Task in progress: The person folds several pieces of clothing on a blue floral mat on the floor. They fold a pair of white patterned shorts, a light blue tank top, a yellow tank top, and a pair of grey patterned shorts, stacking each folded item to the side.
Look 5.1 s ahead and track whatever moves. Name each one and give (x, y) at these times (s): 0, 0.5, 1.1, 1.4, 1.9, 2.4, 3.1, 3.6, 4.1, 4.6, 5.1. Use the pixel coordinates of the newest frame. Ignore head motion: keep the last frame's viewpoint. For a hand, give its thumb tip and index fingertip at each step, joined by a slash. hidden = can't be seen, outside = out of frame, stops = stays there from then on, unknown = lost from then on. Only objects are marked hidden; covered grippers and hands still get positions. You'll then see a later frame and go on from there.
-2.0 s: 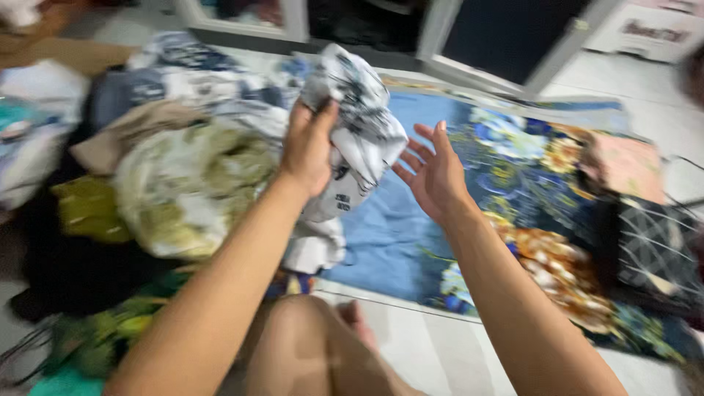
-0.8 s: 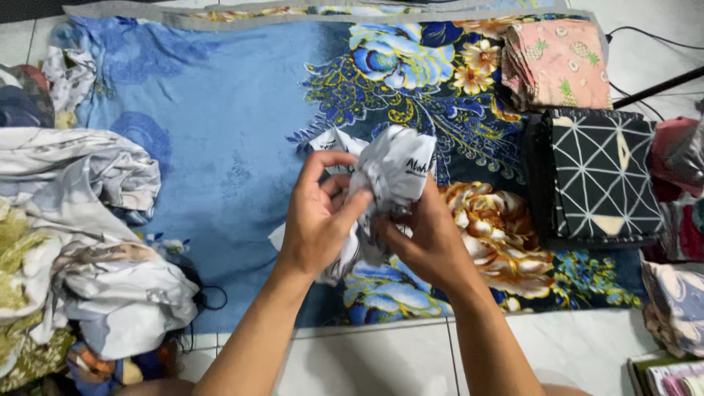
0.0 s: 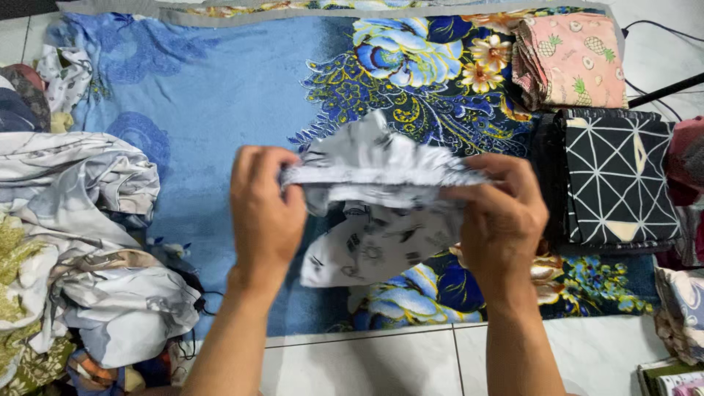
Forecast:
white patterned shorts: (380, 204) (395, 209) (413, 232) (420, 259) (407, 324) (419, 332) (404, 376) outside outside outside outside
left hand: (288, 177)/(291, 159) (312, 200)/(330, 199) (275, 154)/(290, 129) (290, 208)/(254, 166) (232, 259)/(208, 231) (231, 220)/(179, 197) (349, 214)/(316, 177) (484, 370)/(482, 272) (376, 300)/(363, 262) (385, 303)/(373, 280) (399, 307)/(388, 292)
right hand: (474, 203)/(452, 193) (496, 184)/(483, 156) (556, 200)/(525, 165) (566, 202)/(565, 172) (629, 230)/(623, 198) (696, 204)/outside (545, 297)/(510, 265) (498, 368)/(599, 299) (595, 383)/(664, 316) (617, 394)/outside (669, 326)/(676, 310)

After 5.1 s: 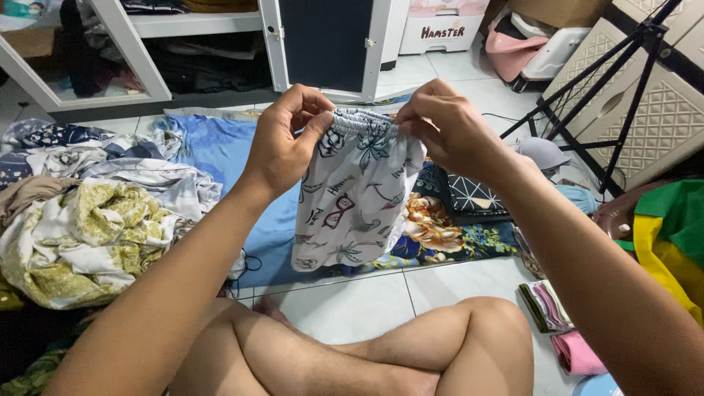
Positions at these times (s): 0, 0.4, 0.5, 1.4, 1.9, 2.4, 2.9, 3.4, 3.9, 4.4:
white patterned shorts: (354, 189) (353, 202) (353, 202) (377, 189) (356, 200) (341, 204) (328, 139) (333, 186) stops
left hand: (333, 117)/(331, 116) (367, 127)/(364, 119) (362, 144)/(338, 117) (346, 246)/(339, 231) (289, 208)/(287, 200) (241, 193)/(237, 191) (244, 119)/(244, 109) (275, 230)/(282, 227) (304, 235)/(300, 202) (315, 174)/(316, 158)
right hand: (406, 130)/(404, 124) (372, 149)/(367, 94) (369, 140)/(350, 94) (401, 134)/(390, 109) (429, 146)/(427, 129) (438, 159)/(437, 150) (420, 122)/(416, 114) (403, 220)/(400, 212) (365, 206)/(367, 193) (368, 176)/(375, 167)

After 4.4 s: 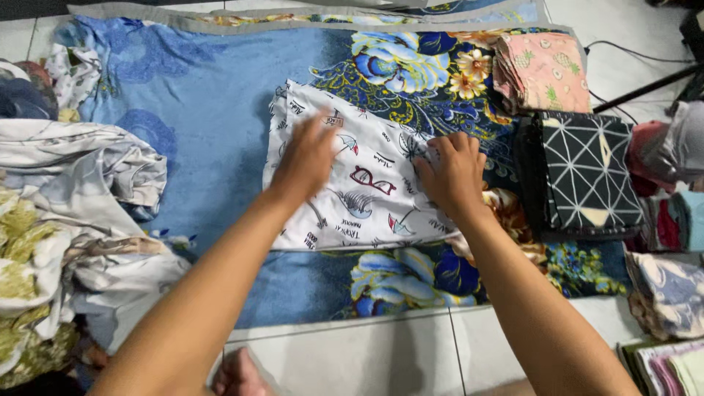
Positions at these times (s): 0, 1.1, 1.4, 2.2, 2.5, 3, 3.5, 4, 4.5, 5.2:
left hand: (335, 151)/(338, 125) (333, 247)/(352, 208) (321, 244)/(315, 232) (333, 181)/(307, 144) (318, 169)/(286, 136) (332, 156)/(321, 146) (300, 89)/(303, 86) (298, 151)/(291, 152) (271, 241)/(264, 221) (290, 106)/(267, 80)
right hand: (418, 161)/(431, 147) (424, 232)/(416, 221) (446, 231)/(434, 219) (376, 206)/(388, 165) (377, 205)/(388, 164) (375, 207)/(388, 166) (374, 205)/(386, 165) (373, 206)/(386, 167) (374, 210)/(386, 170) (377, 218)/(390, 174)

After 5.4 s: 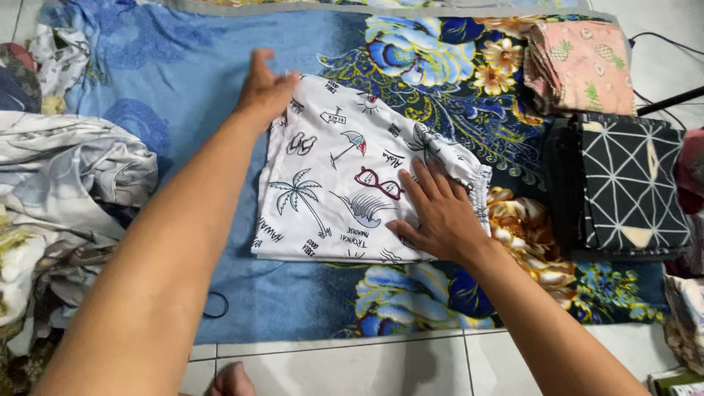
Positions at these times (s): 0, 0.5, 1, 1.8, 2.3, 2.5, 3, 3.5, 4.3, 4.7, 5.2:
white patterned shorts: (365, 179) (367, 184) (367, 184) (367, 184) (367, 184) (363, 180) (374, 212) (369, 216) stops
left hand: (293, 79)/(269, 50) (296, 248)/(309, 215) (329, 228)/(330, 212) (366, 215)/(355, 164) (322, 135)/(336, 100) (322, 118)/(344, 75) (300, 172)/(307, 174) (289, 222)/(294, 220) (333, 208)/(325, 172) (298, 200)/(266, 160) (296, 198)/(265, 155)
right hand: (391, 223)/(405, 169) (441, 270)/(446, 245) (418, 224)/(415, 218) (393, 197)/(406, 152) (414, 167)/(418, 135) (425, 150)/(438, 119) (466, 191)/(463, 173) (480, 205)/(467, 192) (410, 247)/(422, 199) (412, 244)/(426, 196) (429, 241)/(446, 197)

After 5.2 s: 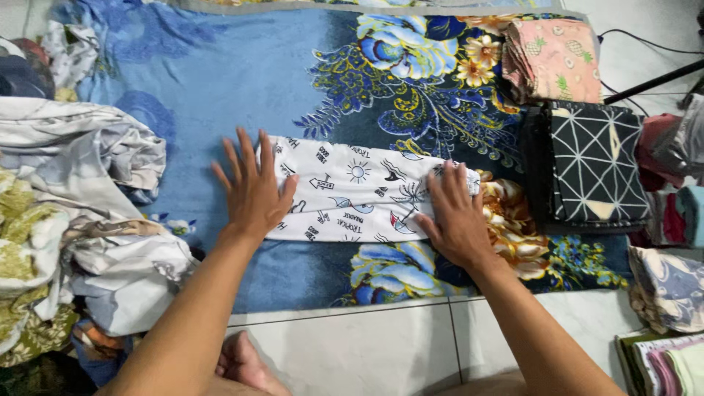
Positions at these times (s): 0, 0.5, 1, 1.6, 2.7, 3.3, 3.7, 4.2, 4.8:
left hand: (295, 178)/(266, 137) (382, 215)/(381, 176) (291, 174)/(283, 162) (293, 196)/(281, 170) (246, 224)/(249, 201) (285, 226)/(269, 226) (272, 228)/(262, 227) (348, 191)/(325, 146) (306, 173)/(286, 134)
right hand: (419, 216)/(434, 175) (451, 175)/(466, 183) (453, 174)/(483, 150) (387, 187)/(392, 167) (452, 233)/(442, 218) (398, 221)/(398, 206) (407, 221)/(416, 193) (391, 190)/(401, 155) (434, 179)/(450, 149)

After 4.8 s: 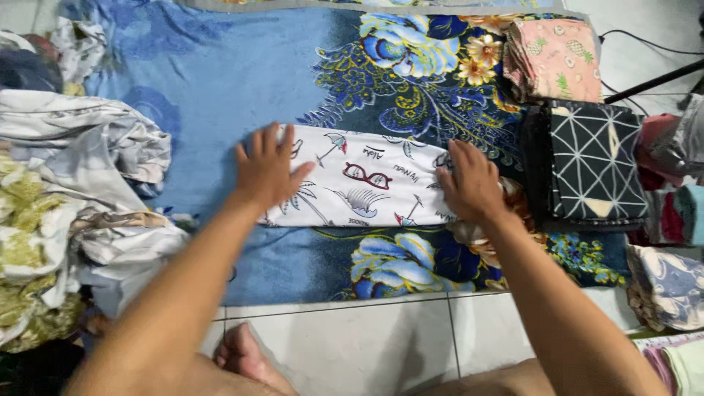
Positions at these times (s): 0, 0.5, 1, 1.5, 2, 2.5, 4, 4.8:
white patterned shorts: (363, 178) (370, 177) (376, 135) (368, 186) (367, 184) (368, 185) (363, 189) (323, 185)
left hand: (310, 168)/(290, 128) (288, 164)/(289, 137) (282, 124)/(281, 104) (258, 231)/(271, 224) (320, 195)/(342, 167) (336, 194)/(341, 179) (330, 179)/(313, 138) (310, 151)/(322, 146)
right hand: (437, 173)/(453, 144) (446, 176)/(456, 172) (478, 151)/(479, 139) (466, 236)/(458, 225) (441, 174)/(433, 157) (429, 179)/(435, 175) (468, 170)/(489, 166) (357, 157)/(354, 157)

